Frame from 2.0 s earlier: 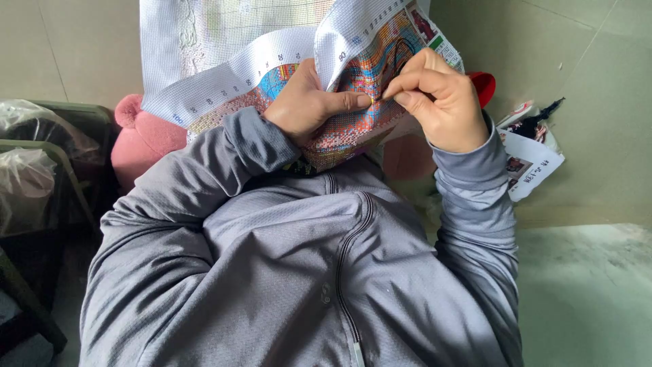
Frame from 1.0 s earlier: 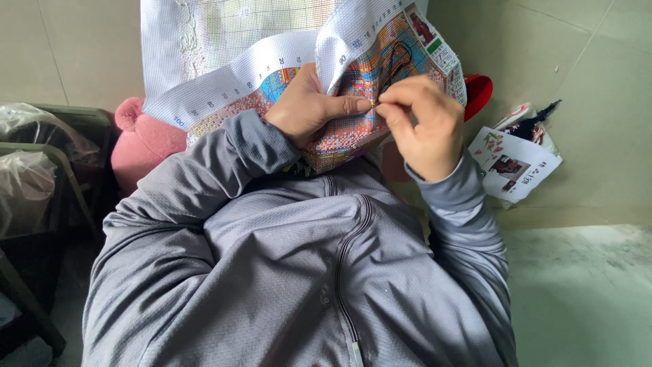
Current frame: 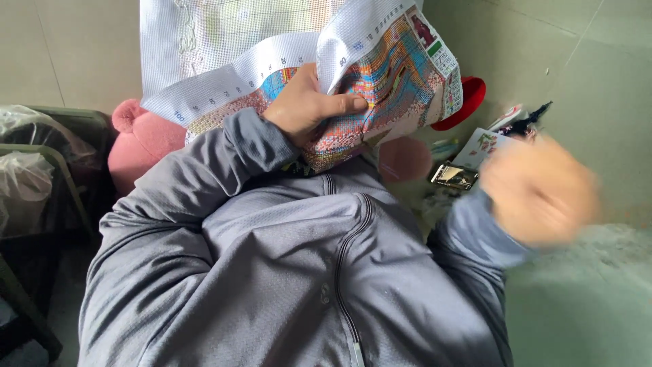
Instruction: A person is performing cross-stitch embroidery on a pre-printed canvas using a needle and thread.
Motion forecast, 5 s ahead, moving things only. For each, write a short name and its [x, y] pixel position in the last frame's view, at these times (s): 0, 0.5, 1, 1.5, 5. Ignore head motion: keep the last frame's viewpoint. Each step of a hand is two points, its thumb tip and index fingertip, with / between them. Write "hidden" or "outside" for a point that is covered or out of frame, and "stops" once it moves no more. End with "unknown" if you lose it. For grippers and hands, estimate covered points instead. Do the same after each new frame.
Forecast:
printed cross-stitch canvas: [326, 66] [324, 66] [325, 66] [326, 67] [309, 64]
needle with dark thread: [452, 143] [376, 102] [375, 103] [378, 106] [339, 105]
left hand: [359, 108]/[370, 72] [357, 108]/[366, 78] [360, 110]/[368, 78] [359, 111]/[365, 86] unknown
right hand: [502, 167]/[503, 170] [400, 111]/[385, 100] [400, 113]/[384, 101] [396, 101]/[387, 103] [329, 127]/[330, 124]

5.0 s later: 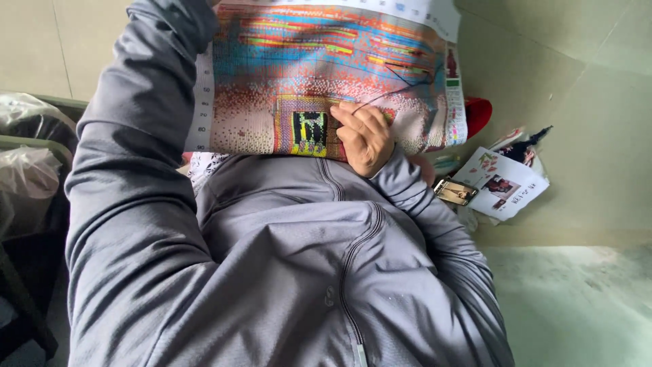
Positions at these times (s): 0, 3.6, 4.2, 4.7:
printed cross-stitch canvas: [321, 66] [340, 66] [340, 65] [342, 53]

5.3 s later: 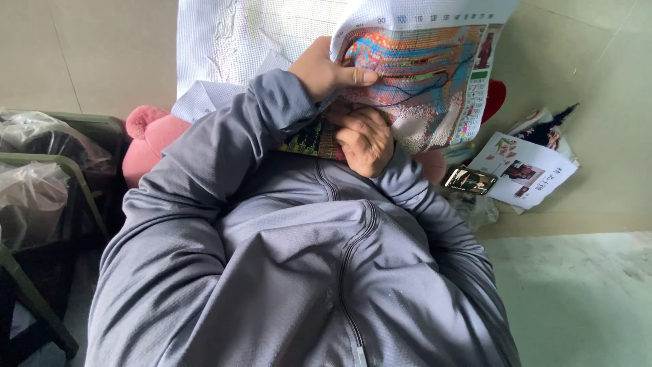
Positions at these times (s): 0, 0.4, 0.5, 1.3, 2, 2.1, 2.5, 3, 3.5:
needle with dark thread: [344, 111] [388, 121] [422, 103] [395, 85] [398, 89] [399, 90] [397, 89] [399, 91] [401, 96]
left hand: [371, 82]/[375, 57] [373, 87]/[380, 60] [377, 89]/[383, 64] [378, 92]/[384, 66] [380, 95]/[385, 74] [379, 96]/[386, 72] [379, 96]/[384, 69] [380, 97]/[385, 75] [382, 101]/[386, 74]
right hand: [339, 135]/[339, 133] [407, 114]/[404, 114] [427, 108]/[424, 104] [413, 98]/[404, 84] [416, 103]/[408, 90] [416, 102]/[407, 90] [415, 103]/[406, 88] [416, 105]/[407, 91] [413, 99]/[409, 95]

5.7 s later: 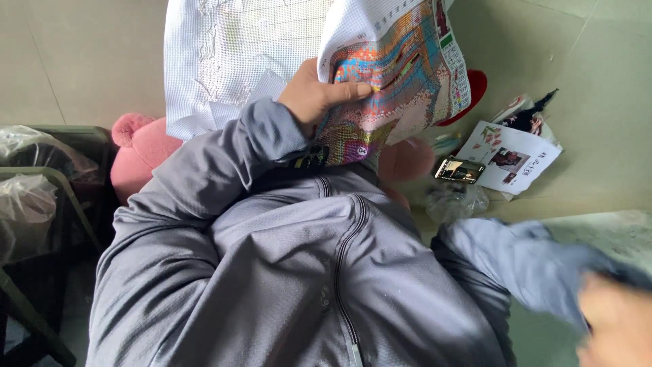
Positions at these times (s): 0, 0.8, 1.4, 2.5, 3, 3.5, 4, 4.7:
needle with dark thread: hidden [384, 94] [384, 94] [386, 99] [376, 108] [377, 100] stops
left hand: [364, 92]/[366, 67] [362, 98]/[368, 75] [364, 100]/[368, 75] [364, 104]/[368, 81] [362, 98]/[367, 74] [358, 93]/[362, 70] [360, 96]/[365, 70] [361, 101]/[365, 77]

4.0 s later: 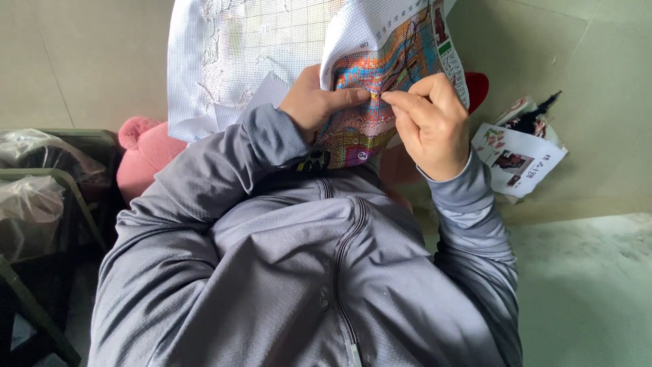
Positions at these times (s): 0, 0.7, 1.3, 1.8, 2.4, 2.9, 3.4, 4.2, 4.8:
needle with dark thread: [379, 96] [381, 100] [383, 104] [383, 103] [371, 99] [633, 264] [536, 200] [382, 99] [381, 99]
right hand: [397, 104]/[388, 93] [397, 100]/[391, 98] [395, 102]/[392, 103] [394, 103]/[390, 103] [374, 103]/[375, 100] outside/[639, 293] unknown

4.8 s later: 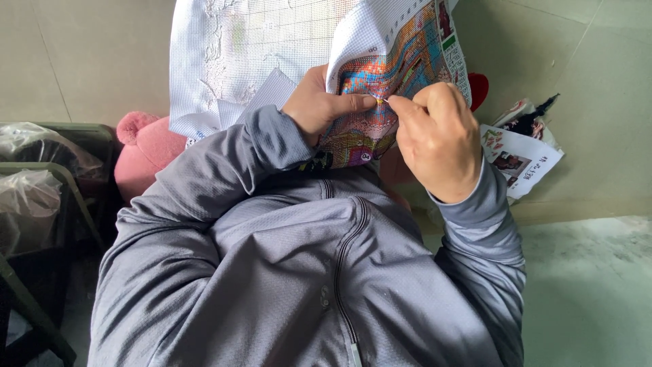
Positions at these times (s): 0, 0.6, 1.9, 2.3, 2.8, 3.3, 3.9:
right hand: [406, 112]/[395, 99] [408, 101]/[398, 103] [638, 116]/[596, 94] [406, 105]/[400, 97] [407, 108]/[395, 98] [404, 101]/[398, 102] [394, 101]/[396, 97]

